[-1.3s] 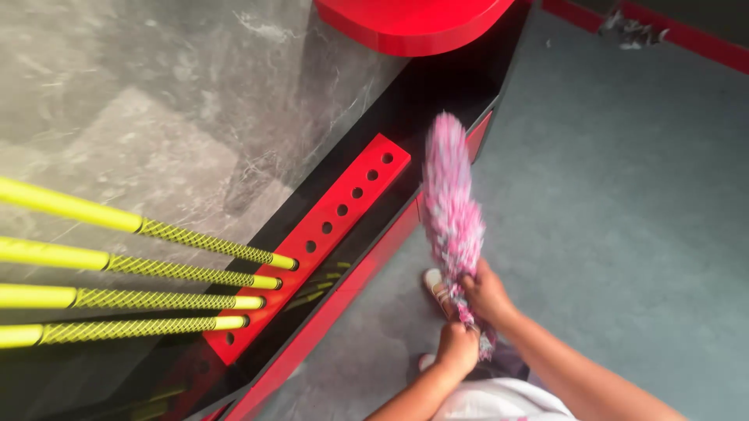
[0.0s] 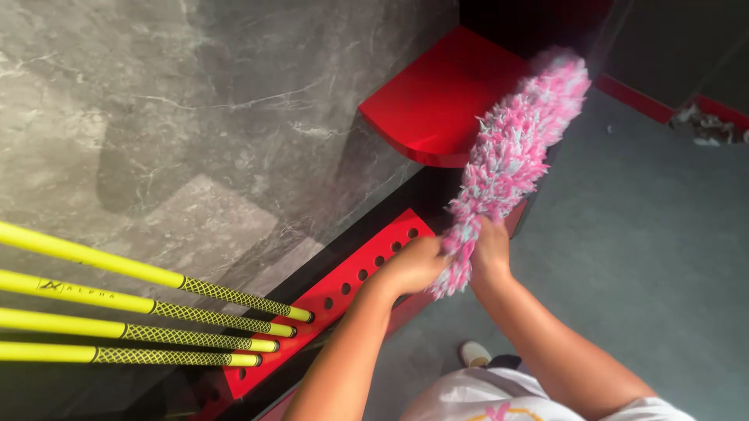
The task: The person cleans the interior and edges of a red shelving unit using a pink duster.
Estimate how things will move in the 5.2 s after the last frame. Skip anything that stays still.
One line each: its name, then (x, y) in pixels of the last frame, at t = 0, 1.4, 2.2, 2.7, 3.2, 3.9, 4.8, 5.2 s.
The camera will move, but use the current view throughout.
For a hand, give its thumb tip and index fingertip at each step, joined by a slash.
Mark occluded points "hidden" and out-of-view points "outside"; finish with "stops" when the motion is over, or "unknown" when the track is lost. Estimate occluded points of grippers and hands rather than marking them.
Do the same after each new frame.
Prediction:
pink fluffy duster: (506, 164) (528, 238) (511, 209) (438, 246) (457, 231) (479, 217) (462, 274) (428, 291)
left hand: (451, 250)/(455, 247) (493, 298)/(485, 302) (483, 297)/(479, 298) (457, 320)/(454, 323) (470, 293)/(468, 295) (481, 270)/(480, 278) (478, 352)/(477, 359) (450, 384)/(451, 386)
right hand: (469, 210)/(465, 198) (514, 263)/(513, 249) (488, 263)/(486, 255) (455, 287)/(450, 282) (467, 264)/(464, 255) (478, 243)/(477, 240) (480, 320)/(478, 307) (446, 346)/(445, 326)

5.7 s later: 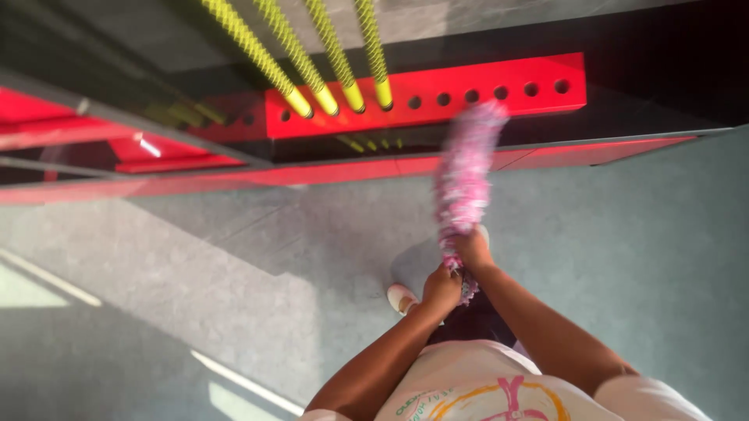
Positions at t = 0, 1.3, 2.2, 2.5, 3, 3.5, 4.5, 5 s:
pink fluffy duster: (463, 196) (350, 220) (257, 118) (300, 211) (303, 183) (324, 225) (293, 194) (301, 207)
left hand: (457, 272)/(455, 269) (386, 280)/(385, 280) (305, 211)/(307, 208) (347, 268)/(345, 263) (355, 241)/(362, 242) (385, 241)/(391, 242) (347, 227)/(351, 225) (365, 232)/(369, 230)
right hand: (455, 238)/(458, 224) (369, 253)/(369, 244) (283, 172)/(287, 154) (316, 241)/(314, 223) (329, 205)/(329, 198) (352, 234)/(347, 231) (321, 214)/(322, 207) (324, 216)/(327, 209)

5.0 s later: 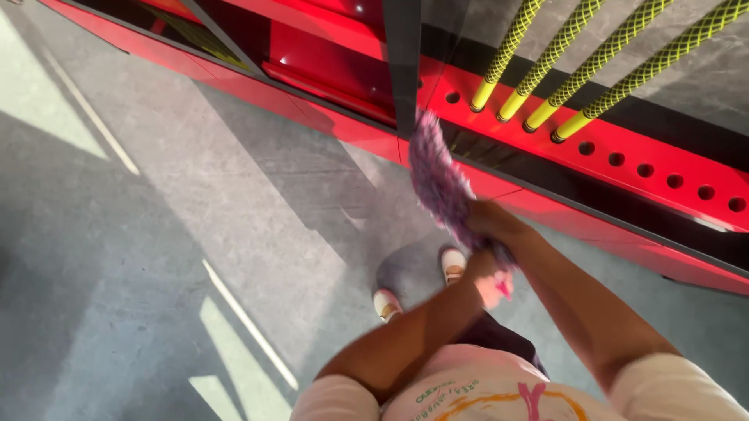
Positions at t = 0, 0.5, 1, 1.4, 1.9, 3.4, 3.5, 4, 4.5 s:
pink fluffy duster: (446, 194) (426, 220) (407, 210) (382, 182) (356, 144) (318, 76) (294, 61) (281, 90) (286, 103)
left hand: (503, 249)/(511, 250) (492, 267)/(500, 272) (461, 275)/(467, 279) (397, 250)/(403, 263) (359, 224)/(363, 223) (306, 141)/(312, 142) (293, 122)/(302, 125) (292, 165)/(298, 169) (285, 163)/(291, 167)
right hand: (467, 214)/(464, 207) (456, 244)/(451, 237) (422, 245)/(412, 234) (387, 217)/(382, 204) (355, 195)/(349, 183) (321, 104)/(325, 94) (306, 86)/(311, 73) (299, 141)/(305, 131) (301, 139)/(306, 128)

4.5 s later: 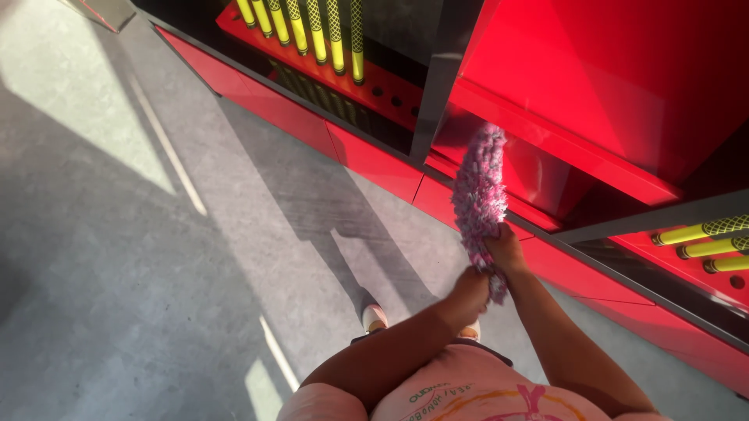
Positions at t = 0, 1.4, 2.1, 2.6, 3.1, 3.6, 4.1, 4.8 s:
pink fluffy duster: (481, 206) (521, 190) (527, 93) (516, 83) (576, 115) (643, 185) (661, 200) (674, 173)
left hand: (491, 269)/(496, 274) (545, 324)/(536, 309) (514, 237)/(512, 219) (512, 218)/(506, 198) (563, 245)/(555, 234) (616, 337)/(623, 341) (625, 350)/(634, 347) (586, 274)/(578, 275)
right hand: (478, 238)/(479, 226) (544, 265)/(552, 242) (524, 176)/(536, 143) (508, 163)/(521, 126) (565, 190)/(563, 166) (622, 275)/(621, 250) (635, 293)/(650, 259) (610, 240)/(640, 214)

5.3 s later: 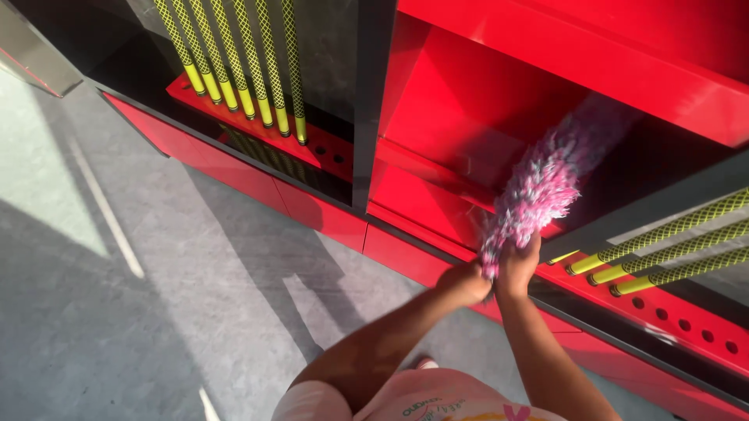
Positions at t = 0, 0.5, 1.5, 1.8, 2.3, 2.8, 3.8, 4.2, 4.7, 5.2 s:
pink fluffy duster: (542, 185) (505, 134) (529, 196) (538, 213) (456, 215) (426, 224) (395, 184) (503, 43) (423, 230) (735, 214)
left hand: (487, 278)/(483, 274) (483, 217)/(478, 214) (509, 320)/(504, 316) (531, 349)/(525, 342) (507, 328)/(500, 319) (488, 324)/(492, 321) (530, 243)/(532, 244) (582, 146)/(585, 144) (541, 293)/(545, 296) (624, 315)/(620, 290)
right hand: (504, 241)/(520, 218) (487, 177)/(497, 152) (505, 277)/(505, 259) (519, 292)/(523, 273) (490, 289)/(491, 264) (459, 288)/(458, 260) (476, 218)/(468, 191) (536, 103)/(534, 60) (496, 283)/(479, 260) (635, 284)/(662, 263)

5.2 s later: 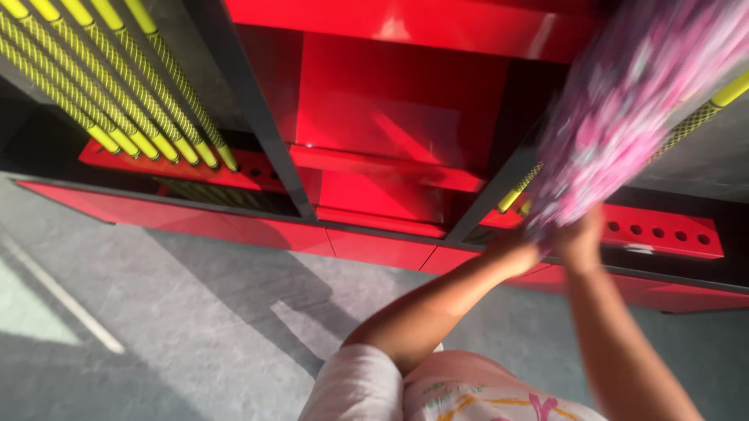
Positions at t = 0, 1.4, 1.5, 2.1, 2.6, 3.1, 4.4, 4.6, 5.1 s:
pink fluffy duster: (614, 117) (323, 259) (301, 216) (347, 239) (353, 245) (345, 242) (272, 232) (302, 212) (296, 211)
left hand: (554, 238)/(548, 216) (390, 352)/(388, 345) (392, 321)/(390, 312) (447, 275)/(450, 277) (447, 258)/(445, 253) (423, 254)/(428, 260) (324, 299)/(325, 306) (324, 288)/(325, 294) (324, 266)/(328, 275)
right hand: (555, 207)/(569, 181) (344, 324)/(339, 298) (342, 299)/(335, 270) (399, 262)/(385, 244) (400, 257)/(379, 244) (380, 252)/(370, 246) (293, 257)/(291, 245) (300, 245)/(300, 236) (304, 237)/(302, 231)

